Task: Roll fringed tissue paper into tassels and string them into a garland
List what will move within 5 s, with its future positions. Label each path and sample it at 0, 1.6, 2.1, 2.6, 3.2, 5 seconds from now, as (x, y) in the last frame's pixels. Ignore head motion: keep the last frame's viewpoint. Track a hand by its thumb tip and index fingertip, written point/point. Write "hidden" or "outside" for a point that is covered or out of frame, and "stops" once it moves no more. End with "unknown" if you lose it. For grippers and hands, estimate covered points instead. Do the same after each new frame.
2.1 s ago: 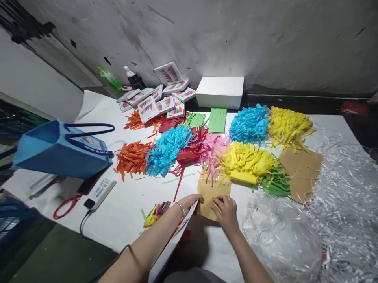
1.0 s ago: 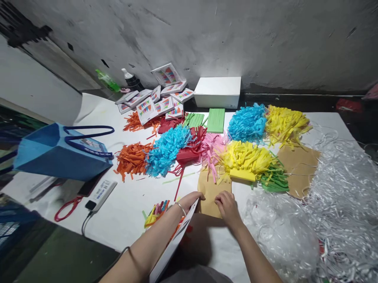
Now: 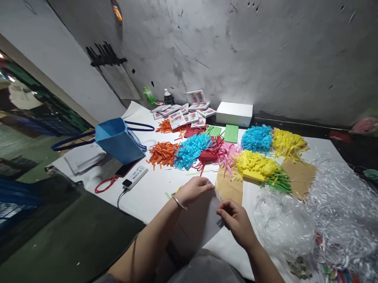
white printed garland box: (196, 222) (192, 230) (165, 218) (146, 209) (179, 197) (199, 217)
multicolored tassel bundle: (176, 194) (176, 194) (176, 194) (200, 208) (225, 217) hidden
left hand: (215, 186)/(210, 192) (218, 195)/(208, 202) unknown
right hand: (219, 210)/(220, 213) (211, 214)/(211, 213) (201, 212)/(204, 203) (196, 207)/(192, 191) (221, 219)/(221, 205) (251, 218)/(249, 209)

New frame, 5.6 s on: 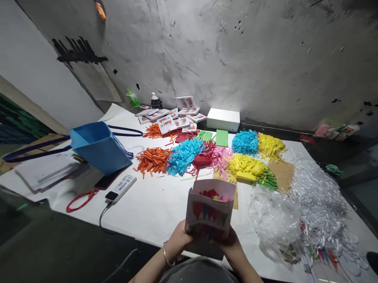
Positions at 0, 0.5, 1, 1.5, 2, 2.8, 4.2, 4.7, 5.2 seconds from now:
white printed garland box: (209, 214) (209, 231) (212, 221) (214, 226) (214, 224) (216, 230) (216, 234) (217, 235) (218, 238)
multicolored tassel bundle: (213, 196) (214, 199) (215, 202) (216, 206) (217, 206) hidden hidden hidden hidden
left hand: (201, 239)/(204, 224) (202, 235)/(204, 221) (204, 215)/(200, 202) (194, 212)/(199, 205) (202, 202)/(205, 203) (212, 210)/(212, 211) (215, 212)/(211, 204) (216, 218)/(210, 200) (217, 221)/(218, 216)
right hand: (215, 236)/(217, 226) (216, 239)/(216, 227) (228, 221)/(231, 208) (232, 220)/(233, 210) (234, 219)/(234, 214) (228, 217)/(227, 211) (222, 213)/(216, 215) (224, 220)/(215, 214) (233, 221)/(224, 216)

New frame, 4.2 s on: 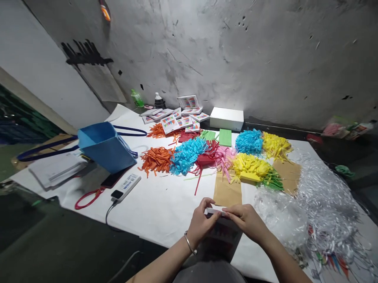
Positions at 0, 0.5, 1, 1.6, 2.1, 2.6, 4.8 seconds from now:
white printed garland box: (220, 234) (220, 235) (222, 239) (226, 234) (222, 236) (192, 205) (210, 226)
left hand: (219, 212)/(214, 204) (220, 219)/(213, 199) (221, 221)/(222, 216) (232, 222)/(237, 224) (220, 214)/(222, 212) (192, 174)/(192, 177) (225, 193)/(226, 199)
right hand: (226, 214)/(220, 215) (228, 221)/(219, 214) (237, 222)/(228, 217) (242, 222)/(231, 214) (238, 224)/(232, 216) (244, 206)/(243, 200) (227, 192)/(225, 192)

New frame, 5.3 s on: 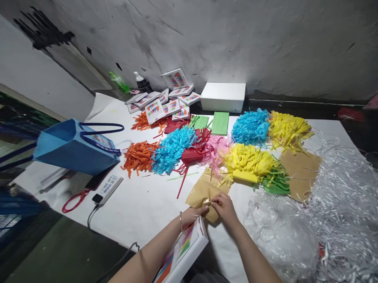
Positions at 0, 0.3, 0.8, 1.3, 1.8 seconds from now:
white printed garland box: (184, 252) (183, 252) (181, 253) (149, 263) outside
left hand: (209, 206)/(210, 207) (208, 204)/(211, 207) (204, 204)/(208, 207) (164, 196)/(168, 195) (133, 258)/(145, 251)
right hand: (212, 201)/(211, 202) (212, 203)/(210, 203) (215, 208)/(214, 209) (179, 222)/(197, 192) outside

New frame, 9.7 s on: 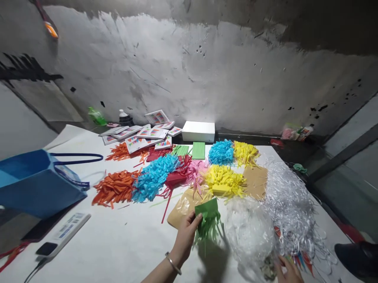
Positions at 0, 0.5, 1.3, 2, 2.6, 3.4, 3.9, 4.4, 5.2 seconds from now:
stack of green fringed tissue: (208, 218) (213, 236) (209, 250) (210, 248) (206, 258) (187, 200) (230, 154) (244, 180) (244, 180)
green fringed tissue sheet: hidden hidden hidden hidden hidden (235, 273) (240, 265) (244, 256) (158, 263)
left hand: (203, 215)/(207, 209) (208, 248)/(212, 236) (207, 238)/(210, 247) (208, 242)/(210, 247) (204, 248)/(212, 232) (183, 185)/(182, 185) (234, 148)/(233, 148) (242, 248)/(247, 241) (154, 228)/(159, 243)

